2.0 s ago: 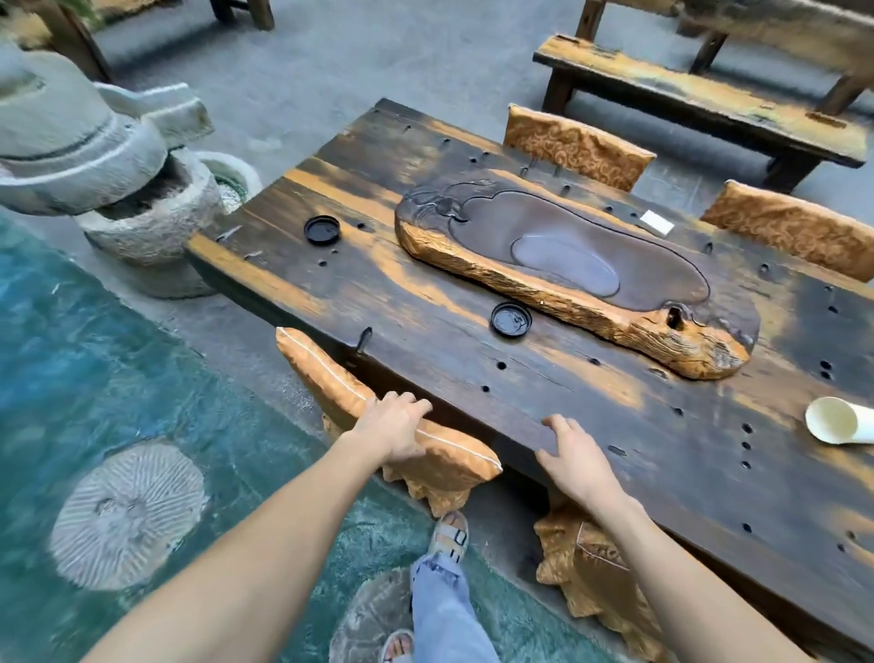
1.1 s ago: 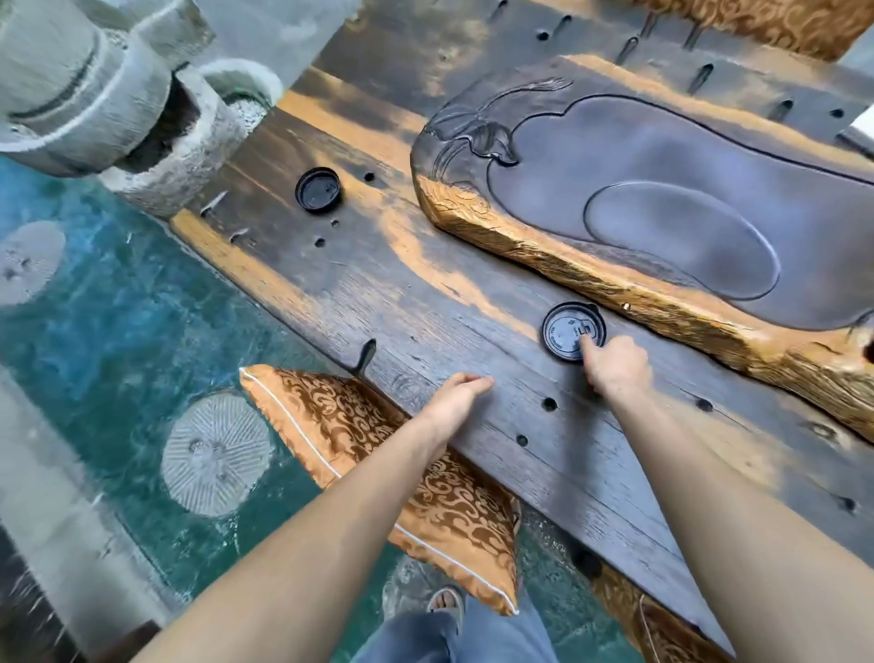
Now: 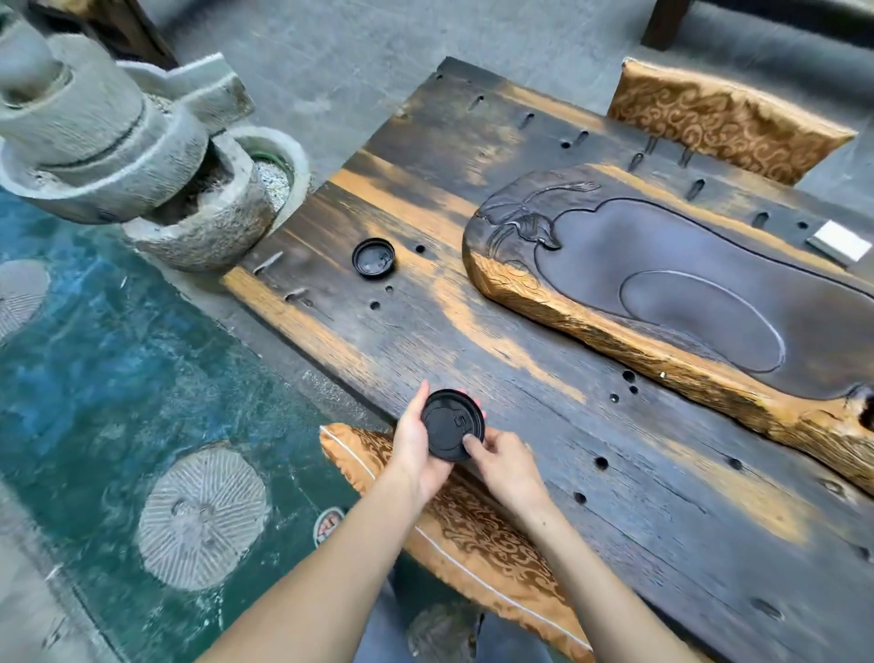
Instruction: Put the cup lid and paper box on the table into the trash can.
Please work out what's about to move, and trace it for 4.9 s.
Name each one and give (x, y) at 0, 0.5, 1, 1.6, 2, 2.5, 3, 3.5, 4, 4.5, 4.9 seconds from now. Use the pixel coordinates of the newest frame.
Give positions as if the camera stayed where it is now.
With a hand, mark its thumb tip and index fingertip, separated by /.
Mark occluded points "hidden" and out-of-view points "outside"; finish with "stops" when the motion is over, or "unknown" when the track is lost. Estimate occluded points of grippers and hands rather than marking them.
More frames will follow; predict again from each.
black plastic cup lid: (451, 424) (264, 341) (232, 298) (298, 248) (312, 234) (314, 206) (260, 125) (304, 92) (387, 20) outside outside
black plastic cup lid: (373, 257) (373, 257) (373, 257) (373, 254) (376, 258) (317, 210) (267, 134) (308, 100) (390, 28) outside outside
left hand: (430, 385)/(467, 401) (245, 314)/(272, 320) (221, 279)/(239, 277) (297, 224)/(311, 237) (318, 214)/(326, 225) (320, 183)/(331, 204) (278, 111)/(283, 119) (321, 78)/(321, 89) (402, 6)/(402, 15) outside outside
right hand: (466, 435)/(476, 460) (347, 378)/(343, 412) (349, 300)/(337, 320) (378, 246)/(378, 278) (377, 265)/(381, 276) (315, 224)/(307, 223) (273, 144)/(253, 155) (320, 179)/(341, 189) (402, 107)/(420, 117) (511, 27)/(526, 43) outside/(560, 14)

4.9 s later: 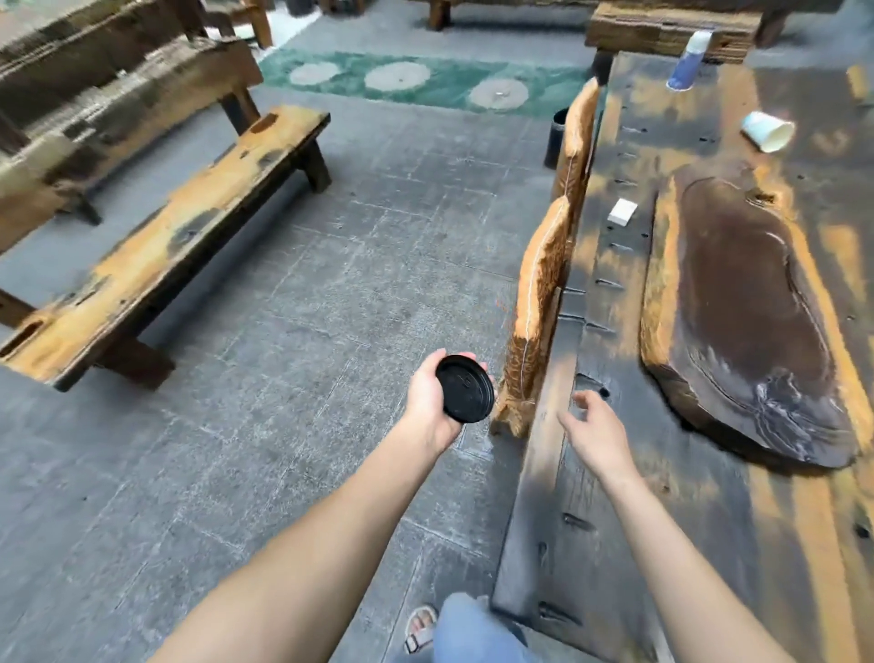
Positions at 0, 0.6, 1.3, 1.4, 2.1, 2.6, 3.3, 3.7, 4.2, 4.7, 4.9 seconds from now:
black plastic cup lid: (463, 388) (462, 290) (540, 174) (545, 163) (569, 132) (607, 133) hidden hidden hidden hidden hidden
black plastic cup lid: (464, 388) (458, 268) (537, 142) (541, 131) (569, 101) (615, 102) (637, 91) (638, 71) (630, 70) (611, 30) (595, 10)
small white paper box: (621, 212) (621, 212) (621, 212) (621, 212) (621, 212) (630, 208) (642, 123) (636, 115) (627, 108) (608, 78) (593, 58)
left hand: (446, 356)/(471, 365) (462, 265)/(475, 274) (550, 151)/(555, 164) (555, 144)/(559, 154) (583, 118)/(584, 130) (621, 121)/(621, 131) (649, 106)/(649, 123) (656, 87)/(649, 105) (630, 101)/(641, 98) (612, 65)/(620, 58) (599, 40)/(605, 41)
right hand: (561, 412)/(572, 398) (527, 313)/(541, 309) (570, 218)/(585, 219) (573, 209)/(588, 212) (598, 188)/(615, 196) (604, 198)/(618, 199) (640, 113)/(645, 119) (633, 101)/(638, 108) (642, 90)/(633, 96) (626, 58)/(617, 58) (621, 43)/(611, 42)

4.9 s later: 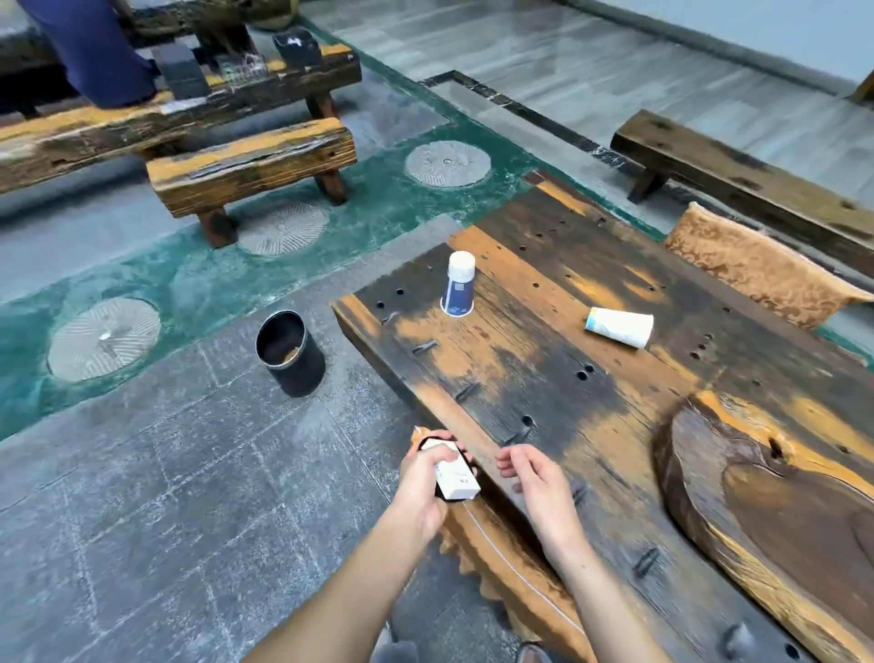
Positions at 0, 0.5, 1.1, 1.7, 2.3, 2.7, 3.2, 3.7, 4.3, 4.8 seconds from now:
black plastic cup lid: (440, 462) (358, 416) (357, 319) (407, 230) (437, 215) (446, 220) (439, 220) (441, 226) (476, 236) (509, 240)
small white paper box: (452, 472) (372, 425) (368, 325) (413, 238) (443, 224) (451, 230) (443, 230) (445, 235) (478, 244) (512, 249)
blue paper cup: (459, 284) (459, 284) (459, 284) (459, 284) (458, 282) (460, 281) (473, 283) (500, 298) (491, 295) (491, 295)
left hand: (459, 465)/(452, 440) (372, 418)/(373, 395) (369, 319)/(370, 303) (414, 229)/(419, 216) (447, 214)/(456, 206) (455, 223)/(464, 214) (446, 223)/(457, 216) (450, 225)/(459, 223) (486, 238)/(492, 232) (519, 243)/(525, 235)
right hand: (514, 453)/(497, 463) (438, 415)/(420, 423) (452, 331)/(443, 331) (473, 283)/(460, 298) (476, 275)/(453, 285) (481, 279)/(455, 287) (476, 273)/(469, 282) (472, 291)/(511, 296) (537, 344)/(549, 362) (628, 296)/(618, 335)

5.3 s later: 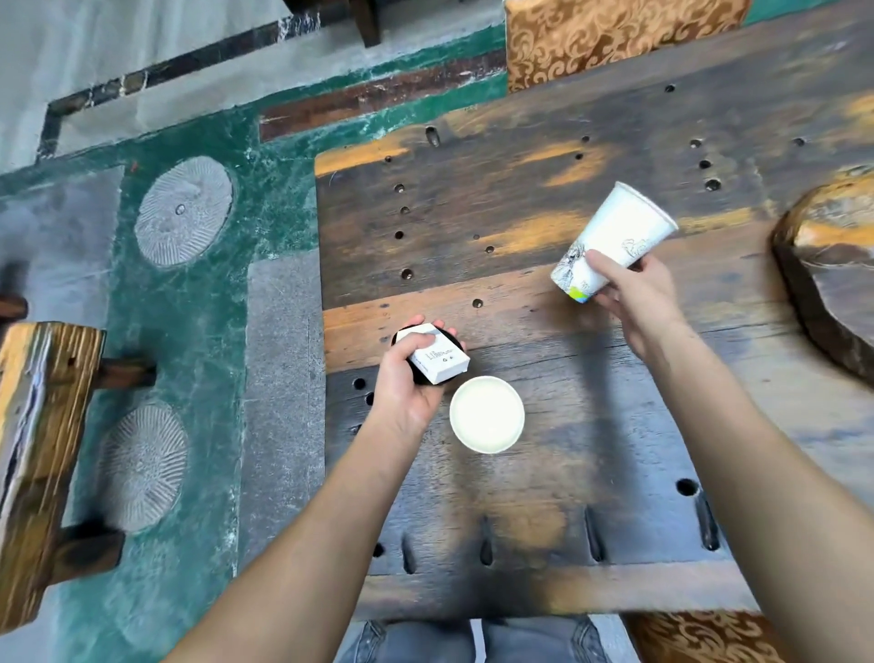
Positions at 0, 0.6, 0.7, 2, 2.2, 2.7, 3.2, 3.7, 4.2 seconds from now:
black plastic cup lid: (425, 355) (384, 386) (382, 390) (323, 436) (281, 461) (195, 558) outside outside (189, 653)
small white paper box: (434, 353) (395, 381) (390, 385) (332, 435) (287, 463) (198, 564) outside outside (193, 662)
blue paper cup: (486, 416) (486, 416) (491, 430) (464, 419) (418, 423) (288, 513) outside outside (257, 633)
white patterned paper cup: (613, 242) (487, 408) (483, 416) (456, 427) (402, 439) (206, 551) outside outside (206, 655)
left hand: (442, 345)/(430, 321) (400, 371)/(388, 345) (399, 378)/(386, 351) (335, 428)/(327, 395) (284, 463)/(286, 418) (185, 575)/(201, 527) outside outside (192, 662)/(181, 640)
right hand: (587, 258)/(600, 252) (473, 453)/(493, 368) (472, 459)/(485, 375) (438, 464)/(457, 382) (379, 479)/(401, 407) (204, 614)/(221, 499) outside outside outside/(213, 634)

